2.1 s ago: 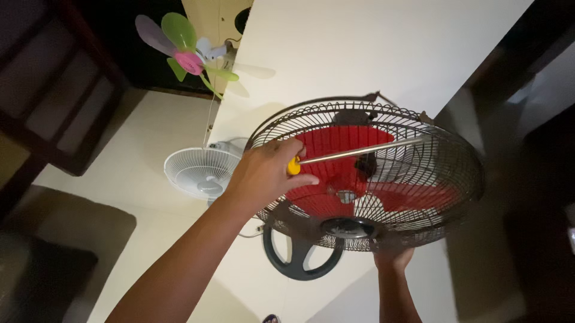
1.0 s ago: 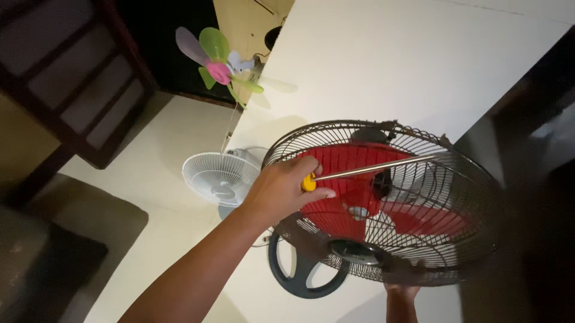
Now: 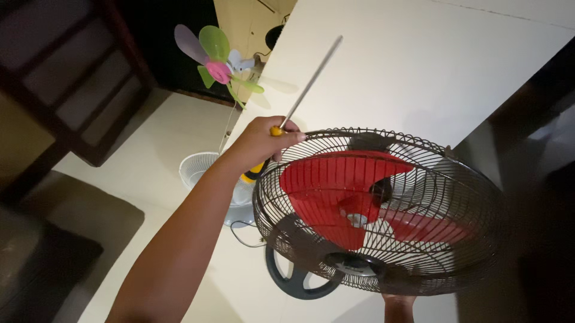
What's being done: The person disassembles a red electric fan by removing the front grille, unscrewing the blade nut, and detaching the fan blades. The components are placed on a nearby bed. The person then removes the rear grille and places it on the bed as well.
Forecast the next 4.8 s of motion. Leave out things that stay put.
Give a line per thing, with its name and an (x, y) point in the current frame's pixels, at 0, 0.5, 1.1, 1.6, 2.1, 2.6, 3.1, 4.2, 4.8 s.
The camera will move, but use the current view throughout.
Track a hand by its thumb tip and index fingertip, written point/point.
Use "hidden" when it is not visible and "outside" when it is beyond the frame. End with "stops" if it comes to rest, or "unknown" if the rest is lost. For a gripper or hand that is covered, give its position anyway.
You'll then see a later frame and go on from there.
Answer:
yellow and black screwdriver: (289, 116) (279, 132) (264, 158) (252, 160) (243, 163) (236, 172) (220, 186) (213, 229) (167, 221)
black wire front grille: (370, 231) (364, 231) (357, 243) (360, 243) (367, 247) (363, 255) (342, 261) (325, 289) (273, 258)
left hand: (302, 138)/(297, 137) (290, 163)/(281, 153) (272, 188)/(266, 174) (260, 192)/(255, 183) (254, 193)/(255, 187) (247, 192)/(250, 193) (226, 198)/(234, 192) (224, 227)/(233, 230) (180, 226)/(189, 219)
right hand: (422, 266)/(408, 250) (424, 266)/(407, 250) (427, 268)/(407, 252) (434, 265)/(413, 249) (455, 279)/(432, 263) (459, 293)/(435, 276) (459, 296)/(435, 281) (509, 309)/(479, 272) (382, 258)/(361, 254)

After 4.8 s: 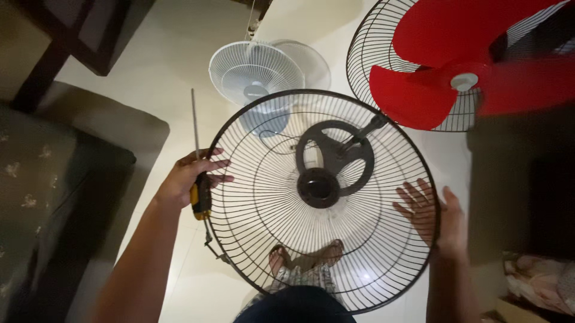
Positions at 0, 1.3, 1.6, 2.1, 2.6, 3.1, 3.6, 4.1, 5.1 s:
yellow and black screwdriver: (198, 157) (58, 244) (29, 264) (8, 274) outside outside outside outside outside
black wire front grille: (319, 193) (235, 190) (205, 193) (164, 195) (134, 175) (123, 152) (121, 133) (92, 136) (41, 167)
left hand: (213, 163)/(220, 152) (74, 239)/(92, 227) (55, 256)/(67, 245) (36, 267)/(36, 263) (3, 236)/(5, 234) outside/(2, 203) (11, 185)/(12, 185) outside outside
right hand: (447, 193)/(418, 184) (330, 179)/(329, 164) (300, 173)/(300, 157) (251, 173)/(252, 161) (216, 155)/(217, 145) (199, 139)/(204, 126) (194, 122)/(200, 113) (147, 117)/(155, 109) (85, 150)/(96, 141)

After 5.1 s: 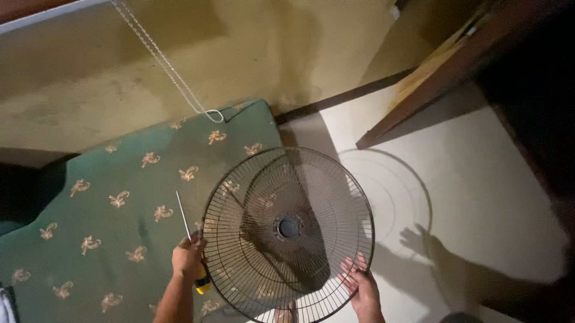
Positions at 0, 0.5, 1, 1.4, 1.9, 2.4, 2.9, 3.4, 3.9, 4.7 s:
yellow and black screwdriver: (190, 242) (241, 222) (262, 203) (260, 212) (290, 246) outside outside outside hidden outside
black wire front grille: (288, 229) (279, 219) (281, 214) (274, 207) (274, 207) (274, 207) (274, 207) hidden hidden hidden
left hand: (204, 239)/(200, 232) (240, 225)/(239, 218) (265, 216)/(258, 203) (265, 229)/(256, 205) (302, 259)/(287, 229) outside outside unknown
right hand: (352, 270)/(357, 253) (329, 256)/(338, 244) (321, 256)/(338, 253) (310, 221)/(327, 195) (364, 285)/(394, 253) outside outside unknown

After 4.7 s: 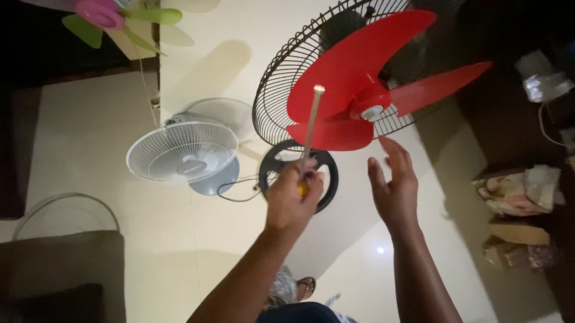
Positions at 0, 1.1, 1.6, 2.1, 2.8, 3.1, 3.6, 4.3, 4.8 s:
yellow and black screwdriver: (305, 163) (274, 143) (270, 136) (274, 137) (279, 124) (293, 122) (287, 123) (275, 190) (262, 178)
red three-blade fan propeller: (368, 100) (363, 127) (362, 122) (361, 129) (368, 125) (365, 121) (361, 125) (379, 108) (379, 108)
white blade nut: (372, 113) (366, 140) (368, 136) (364, 143) (371, 139) (368, 136) (363, 139) (383, 123) (383, 123)
left hand: (320, 176)/(311, 163) (286, 143)/(272, 129) (283, 138)/(273, 133) (286, 138)/(276, 131) (302, 134)/(282, 118) (302, 121)/(293, 113) (298, 126)/(289, 112) (280, 181)/(295, 181) (306, 200)/(295, 190)
right hand: (372, 160)/(383, 139) (367, 136)/(354, 147) (360, 135)/(357, 149) (380, 132)/(356, 153) (369, 136)/(364, 152) (362, 137)/(359, 150) (359, 142)/(361, 151) (312, 245)/(307, 227) (315, 226)/(303, 208)

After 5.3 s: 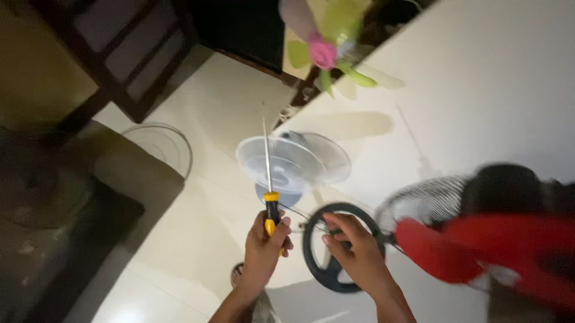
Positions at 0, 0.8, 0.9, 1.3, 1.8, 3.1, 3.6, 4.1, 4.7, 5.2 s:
yellow and black screwdriver: (270, 184) (266, 54) (268, 31) outside outside hidden hidden hidden hidden hidden
red three-blade fan propeller: (503, 253) (503, 253) (503, 253) (503, 253) (503, 253) (503, 253) (503, 253) (503, 253) (366, 121) (346, 146)
white blade nut: (503, 275) (503, 275) (503, 275) (503, 275) (503, 275) (503, 275) (503, 275) (503, 275) (503, 275) (330, 137)
left hand: (286, 221)/(283, 217) (263, 99)/(254, 81) (263, 78)/(250, 55) outside outside (416, 13)/outside (292, 43)/outside (284, 75)/(276, 17) (305, 113)/(303, 89) (311, 136)/(318, 113)
right hand: (326, 241)/(328, 214) (293, 145)/(296, 122) (315, 122)/(317, 98) (364, 65)/(371, 46) (386, 97)/(394, 85) (403, 81)/(453, 31) (297, 46)/(311, 6) (309, 82)/(329, 47) (360, 143)/(356, 149) (328, 134)/(321, 149)

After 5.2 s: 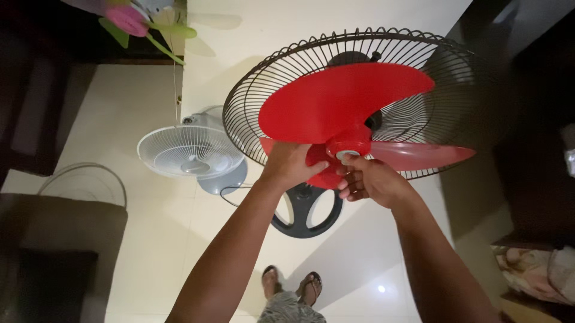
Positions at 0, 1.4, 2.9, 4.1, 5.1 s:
red three-blade fan propeller: (349, 142) (359, 132) (358, 138) (352, 140) (351, 137)
white blade nut: (348, 156) (360, 150) (357, 155) (352, 158) (350, 155)
left hand: (325, 165)/(320, 133) (321, 135)/(325, 131) (319, 142)/(325, 128) (316, 139)/(321, 131) (311, 143)/(317, 136)
right hand: (345, 155)/(343, 174) (351, 155)/(359, 174) (375, 151)/(348, 163) (360, 155)/(347, 166) (351, 156)/(354, 163)

